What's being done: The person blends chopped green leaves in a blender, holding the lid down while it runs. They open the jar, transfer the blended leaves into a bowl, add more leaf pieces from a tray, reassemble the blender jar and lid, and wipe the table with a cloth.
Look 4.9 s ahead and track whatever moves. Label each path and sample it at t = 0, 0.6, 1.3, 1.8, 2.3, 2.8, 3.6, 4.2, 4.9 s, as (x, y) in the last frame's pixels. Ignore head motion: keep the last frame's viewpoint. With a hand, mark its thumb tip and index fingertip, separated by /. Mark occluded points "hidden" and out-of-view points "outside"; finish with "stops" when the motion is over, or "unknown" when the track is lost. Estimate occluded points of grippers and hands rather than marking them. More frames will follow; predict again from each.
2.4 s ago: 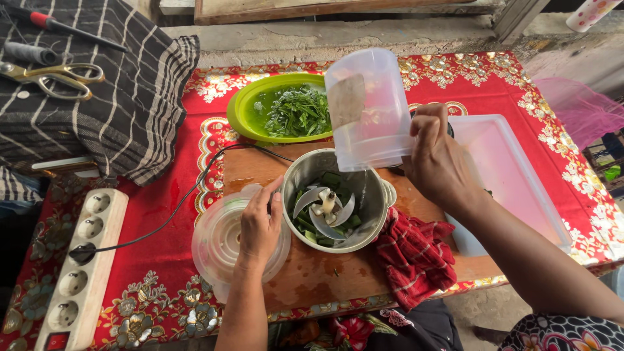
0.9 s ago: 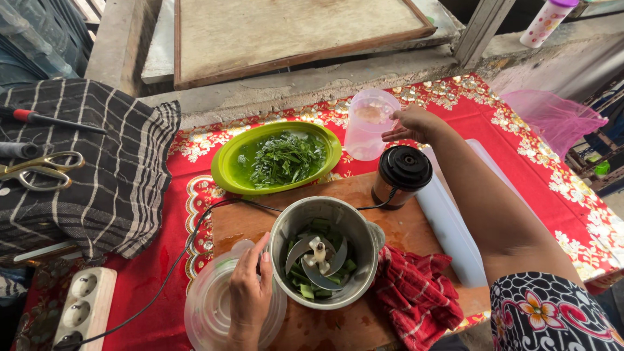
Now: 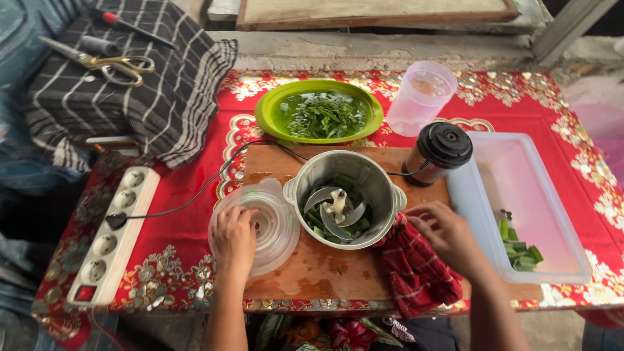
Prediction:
round translucent blender lid: (255, 228) (251, 224) (273, 178) (348, 194) (348, 196) (344, 196) (341, 195) (340, 192) (336, 199)
left hand: (255, 224)/(257, 212) (291, 261)/(264, 221) (299, 243)/(275, 182) (345, 251)/(357, 195) (328, 238)/(303, 165) (314, 233)/(293, 178) (304, 225)/(289, 170) (294, 201)/(281, 163) (309, 225)/(287, 188)
right hand: (413, 221)/(410, 213) (395, 225)/(396, 214) (397, 226)/(397, 213) (397, 226)/(397, 214) (407, 220)/(415, 202) (370, 229)/(383, 191) (363, 249)/(387, 195) (361, 242)/(384, 202) (392, 232)/(410, 198)

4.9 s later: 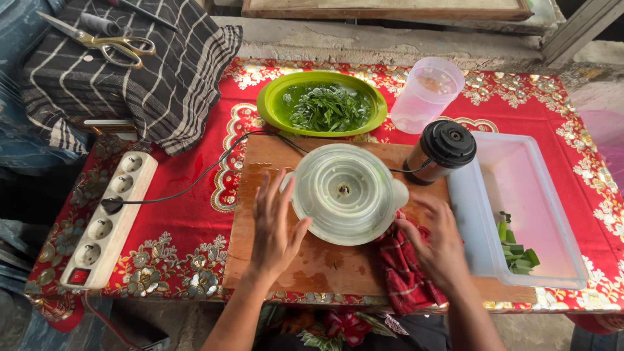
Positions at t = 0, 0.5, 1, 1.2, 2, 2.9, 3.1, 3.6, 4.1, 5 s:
round translucent blender lid: (344, 193) (344, 193) (344, 193) (332, 183) (370, 198) (373, 199) (371, 199) (371, 198) (369, 197) (361, 199)
steel blender bowl: (344, 197) (344, 197) (344, 197) (333, 187) (370, 203) (371, 204) (370, 203) (371, 203) (368, 201) (361, 203)
red checked cloth: (409, 268) (365, 297) (263, 247) (253, 221) (305, 171) (270, 177) (276, 192) (254, 151) (285, 187) (277, 192)
left hand: (310, 216)/(289, 177) (350, 317)/(340, 271) (263, 262)/(246, 233) (290, 254)/(248, 220) (314, 199)/(310, 162) (289, 198)/(266, 168) (296, 213)/(279, 187) (263, 157)/(255, 137) (299, 209)/(295, 187) (298, 226)/(300, 206)
right hand: (393, 227)/(413, 194) (365, 283)/(366, 262) (376, 215)/(381, 208) (385, 198)/(391, 189) (429, 215)/(426, 203) (429, 215)/(425, 203) (429, 216)/(425, 203) (429, 215)/(426, 202) (429, 205)/(421, 193) (421, 251)/(423, 236)

